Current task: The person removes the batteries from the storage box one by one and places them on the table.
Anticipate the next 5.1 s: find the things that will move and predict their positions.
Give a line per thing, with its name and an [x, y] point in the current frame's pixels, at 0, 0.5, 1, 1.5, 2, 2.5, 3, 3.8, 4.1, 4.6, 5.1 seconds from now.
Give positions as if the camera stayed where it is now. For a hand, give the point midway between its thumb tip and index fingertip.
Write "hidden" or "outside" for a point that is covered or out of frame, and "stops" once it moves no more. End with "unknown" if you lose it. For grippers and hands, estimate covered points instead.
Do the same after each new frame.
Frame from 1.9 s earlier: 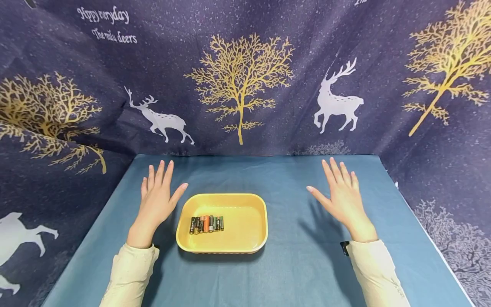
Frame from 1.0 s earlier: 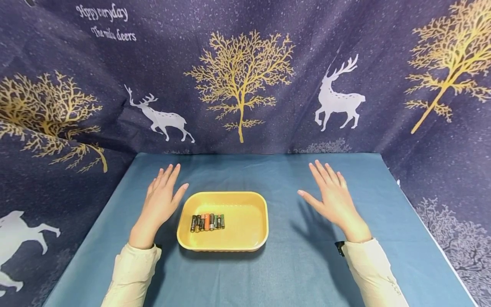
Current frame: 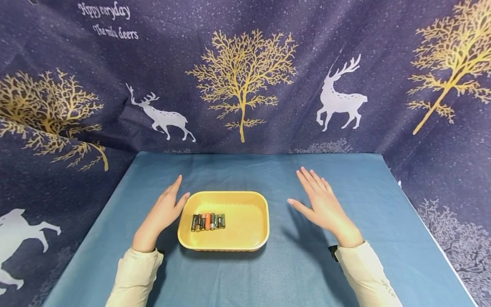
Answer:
left hand: [183, 185] [186, 189] [189, 194] [189, 199] stops

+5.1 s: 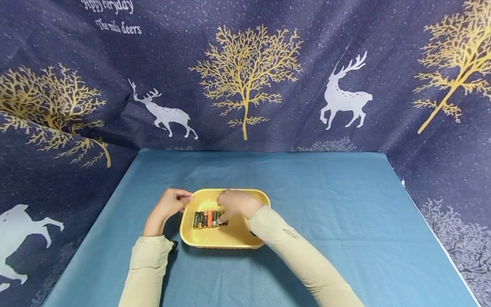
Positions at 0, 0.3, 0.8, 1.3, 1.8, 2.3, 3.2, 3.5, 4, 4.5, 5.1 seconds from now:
green battery: [226, 223] [226, 223] [225, 218] [225, 218] [226, 215] [234, 205] [250, 196] [259, 196] [274, 195] [280, 202] [282, 209]
right hand: [221, 218] [225, 221] [225, 223] [227, 224] [229, 219] [234, 209] [247, 200] [256, 199] [271, 199] [279, 205] [281, 214]

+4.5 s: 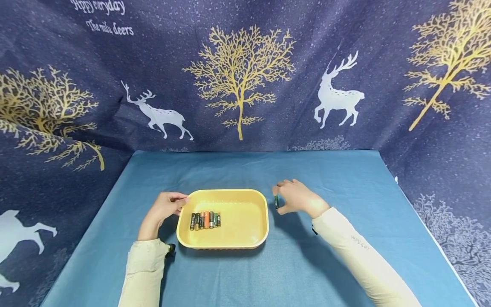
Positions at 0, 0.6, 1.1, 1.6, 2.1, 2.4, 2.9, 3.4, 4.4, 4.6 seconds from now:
green battery: [276, 201] [278, 208] stops
right hand: [275, 204] [278, 213] [277, 214] [278, 213] [275, 201] [268, 195] [250, 189] [231, 189] [217, 217] [217, 220]

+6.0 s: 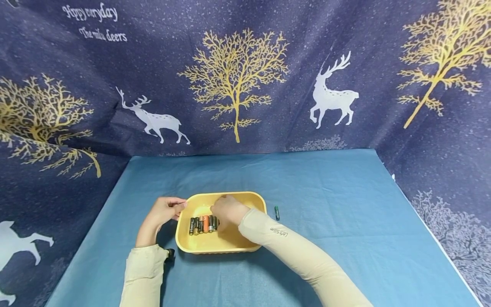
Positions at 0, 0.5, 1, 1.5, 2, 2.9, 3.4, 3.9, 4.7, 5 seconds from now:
black and gold battery: [218, 223] [219, 219] [220, 213] [231, 206] [243, 200] [271, 198] [281, 203] [281, 209] stops
right hand: [218, 229] [217, 224] [215, 215] [226, 207] [241, 204] [270, 203] [280, 208] stops

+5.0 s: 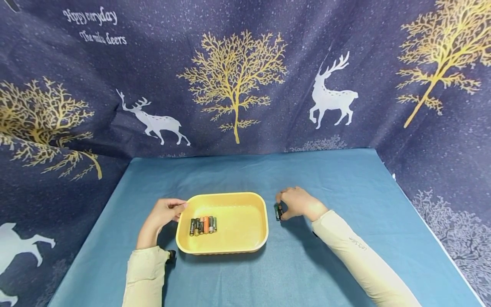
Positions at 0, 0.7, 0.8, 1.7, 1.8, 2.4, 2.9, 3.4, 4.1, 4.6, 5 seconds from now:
right hand: [279, 212] [266, 199] [263, 198] [225, 198] [222, 200] [210, 213] [213, 224] [215, 228] stops

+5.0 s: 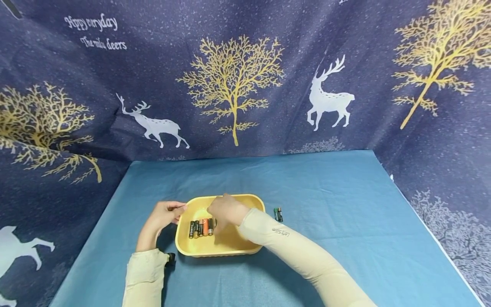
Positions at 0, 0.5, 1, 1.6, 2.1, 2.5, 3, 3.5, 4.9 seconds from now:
dark green and silver battery: [215, 223] [218, 216] [226, 208] [238, 202] [246, 199] [253, 196] [264, 195] [275, 200] [282, 214]
right hand: [214, 231] [214, 219] [222, 211] [235, 205] [245, 203] [250, 198] [261, 199] [273, 204] [283, 216]

